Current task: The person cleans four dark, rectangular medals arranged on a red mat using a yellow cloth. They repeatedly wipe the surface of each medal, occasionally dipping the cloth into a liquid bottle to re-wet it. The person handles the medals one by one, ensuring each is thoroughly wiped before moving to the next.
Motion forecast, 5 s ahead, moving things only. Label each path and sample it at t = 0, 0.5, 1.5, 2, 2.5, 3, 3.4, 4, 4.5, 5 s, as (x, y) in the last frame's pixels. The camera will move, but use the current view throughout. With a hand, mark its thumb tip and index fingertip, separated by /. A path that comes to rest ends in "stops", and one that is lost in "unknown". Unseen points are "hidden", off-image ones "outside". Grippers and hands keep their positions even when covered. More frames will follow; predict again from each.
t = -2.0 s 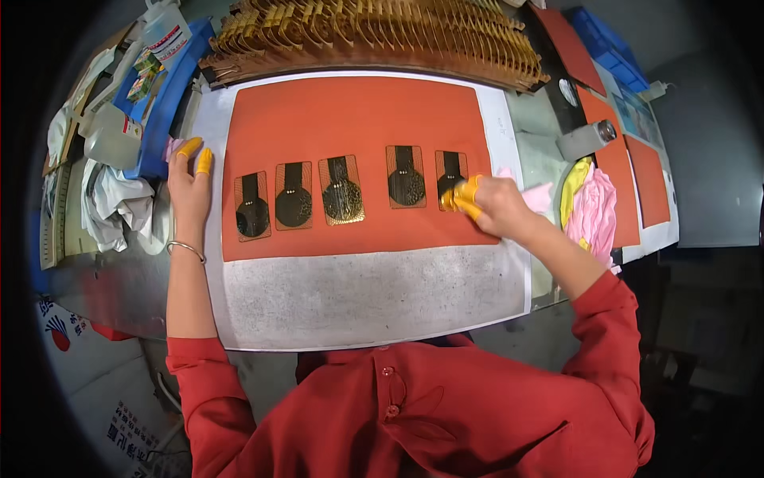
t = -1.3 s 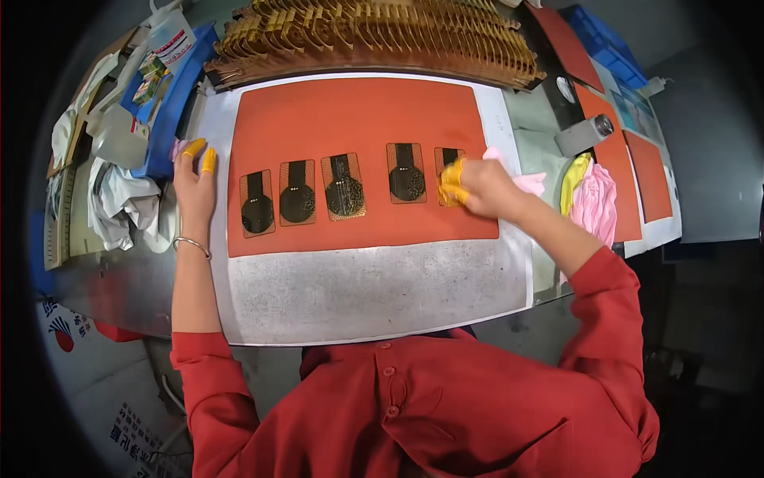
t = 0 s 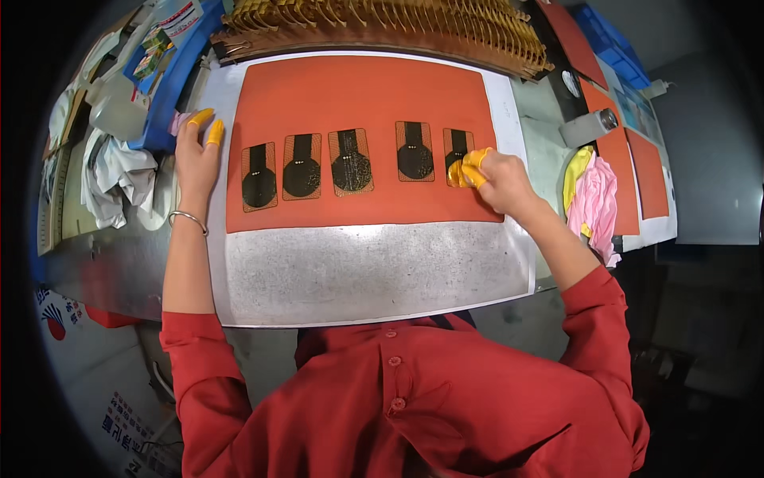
pink wiping cloth with pad: (487, 167) (454, 160) (506, 142) (543, 180) (535, 177) (534, 177) (537, 178) (538, 178) (539, 181) (544, 178)
left hand: (216, 127)/(209, 114) (218, 132)/(210, 117) (399, 155)/(401, 106) (448, 196)/(458, 130) (456, 182)/(472, 136) (398, 189)/(408, 116) (417, 187)/(428, 128) (344, 198)/(363, 147) (300, 206)/(305, 127) (310, 196)/(316, 140)
right hand: (471, 174)/(468, 166) (420, 168)/(418, 160) (446, 138)/(447, 133) (532, 149)/(528, 148) (529, 149)/(525, 149) (529, 150)/(526, 150) (529, 151)/(527, 151) (533, 151)/(531, 151) (536, 150)/(534, 149) (541, 148)/(540, 145)

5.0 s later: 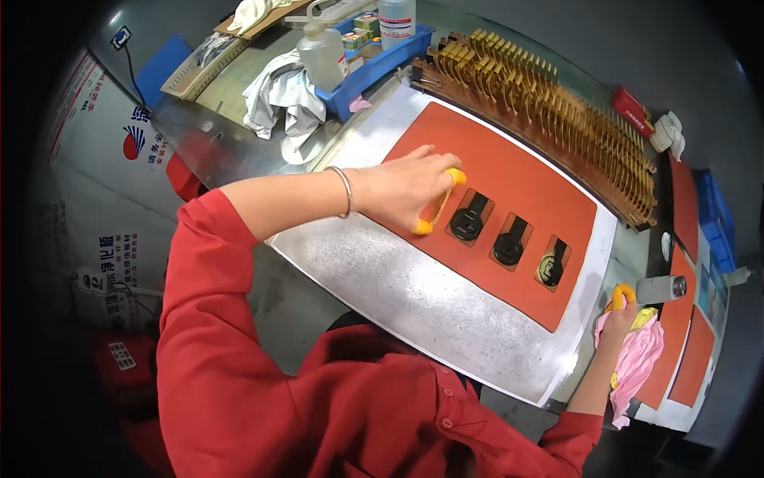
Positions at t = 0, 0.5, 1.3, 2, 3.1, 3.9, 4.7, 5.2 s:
dark rectangular medal plate: (439, 206) (424, 201) stops
pink wiping cloth with pad: (605, 317) (603, 319) (606, 320) (557, 298) (394, 94) (376, 48) (422, 50) (418, 174)
left hand: (427, 222)/(455, 186) (381, 214)/(411, 159) (390, 214)/(407, 153) (505, 262)/(520, 210) (330, 77)/(291, 52) (347, 72)/(321, 59) (334, 86)/(305, 66) (376, 148)/(381, 135)
right hand: (615, 289)/(616, 286) (616, 288)/(616, 286) (620, 292)/(620, 289) (580, 257)/(573, 261) (382, 42)/(376, 46) (371, 7)/(360, 5) (402, 8)/(397, 18) (395, 176)/(407, 173)

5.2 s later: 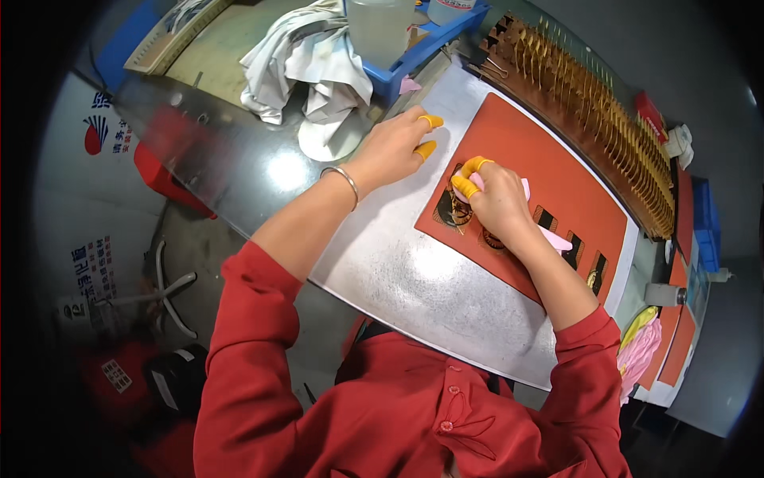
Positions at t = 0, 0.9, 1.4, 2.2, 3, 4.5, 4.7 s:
pink wiping cloth with pad: (483, 183) (483, 188) (508, 202) (512, 199) (514, 203) (522, 205) (526, 201)
right hand: (458, 182)/(468, 178) (455, 188)/(461, 185) (449, 205)/(451, 199) (461, 203)/(462, 197) (460, 213)/(465, 209) (467, 216)/(474, 213) (467, 206)/(479, 207)

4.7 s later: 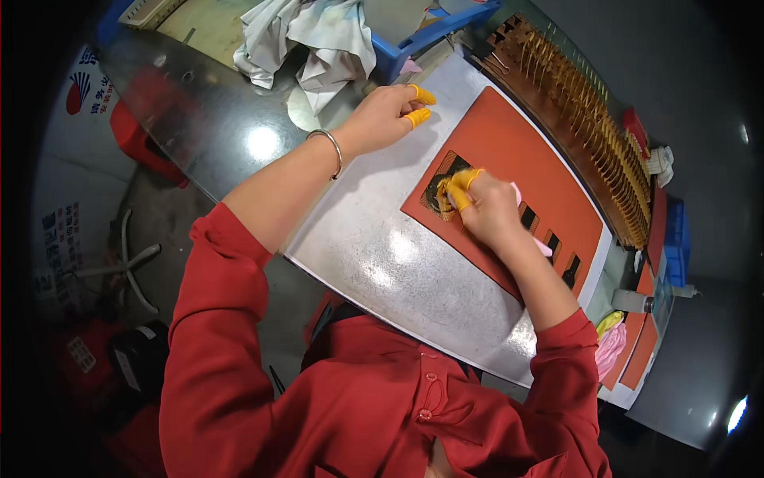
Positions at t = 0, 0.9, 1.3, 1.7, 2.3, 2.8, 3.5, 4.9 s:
pink wiping cloth with pad: (511, 195) (519, 198) (512, 218) (520, 209) (514, 209) (511, 220) (519, 204) (479, 186)
right hand: (451, 194)/(463, 196) (459, 195)/(464, 192) (455, 214)/(458, 208) (464, 199)/(468, 193) (451, 209)/(456, 204) (452, 222)/(457, 218) (458, 183)/(461, 177) (462, 180)/(465, 173)

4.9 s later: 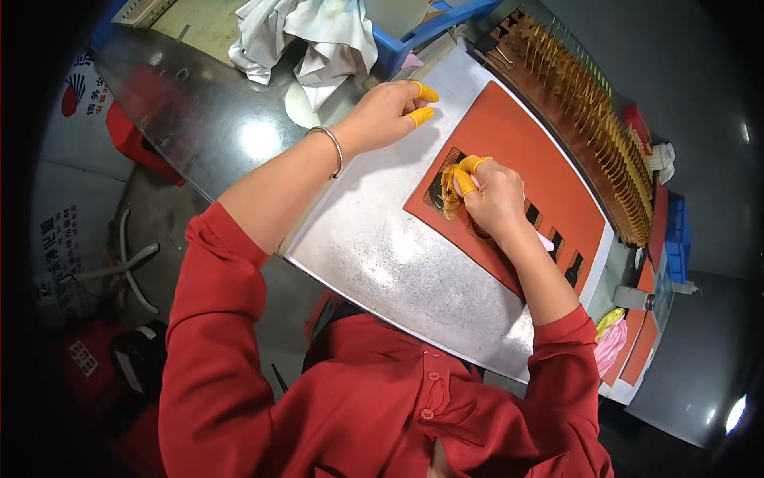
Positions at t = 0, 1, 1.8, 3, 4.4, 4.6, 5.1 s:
dark rectangular medal plate: (446, 184) (446, 184) (446, 184) (446, 184) (446, 184) (446, 184) (484, 209)
pink wiping cloth with pad: (482, 183) (485, 172) (508, 190) (591, 129) (543, 48) (613, 176) (565, 250)
left hand: (426, 112)/(432, 99) (428, 113)/(429, 101) (425, 112)/(430, 101) outside (415, 22)/outside (475, 205)/(501, 129) (477, 229)/(514, 178)
right hand: (465, 176)/(468, 169) (472, 162)/(476, 156) (454, 200)/(455, 192) (594, 68)/(582, 67) outside/(555, 3) (629, 112)/(620, 124) (558, 218)/(550, 219)

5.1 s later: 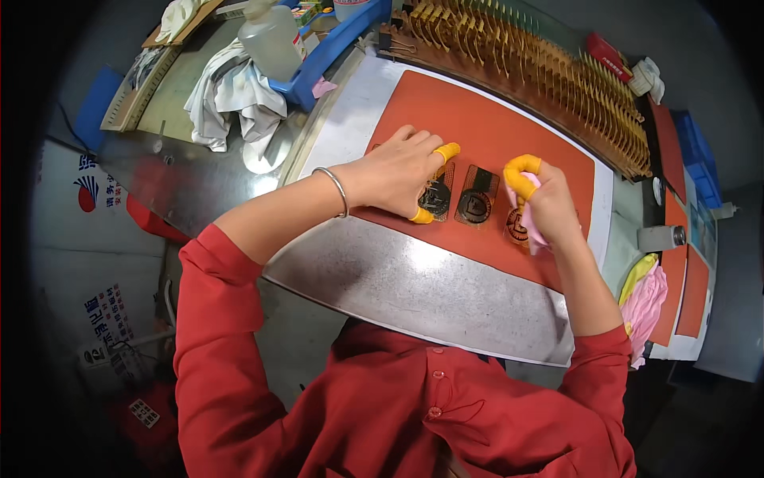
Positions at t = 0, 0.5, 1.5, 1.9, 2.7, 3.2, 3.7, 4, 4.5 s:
dark rectangular medal plate: (436, 191) (380, 177) stops
pink wiping cloth with pad: (529, 203) (501, 191) (503, 191) (497, 190) (498, 188) (496, 197) (501, 180) (504, 178) (509, 174)
left hand: (430, 212)/(451, 150) (345, 117)/(339, 91) (349, 116)/(348, 98) (347, 115)/(347, 99) stops
right hand: (506, 172)/(501, 176) (429, 168)/(440, 167) (431, 177)/(436, 173) (426, 193)/(431, 190) (429, 187)/(433, 183) (431, 203)/(436, 198) (435, 181)/(441, 176) (437, 177)/(443, 172) (440, 179)/(445, 171)

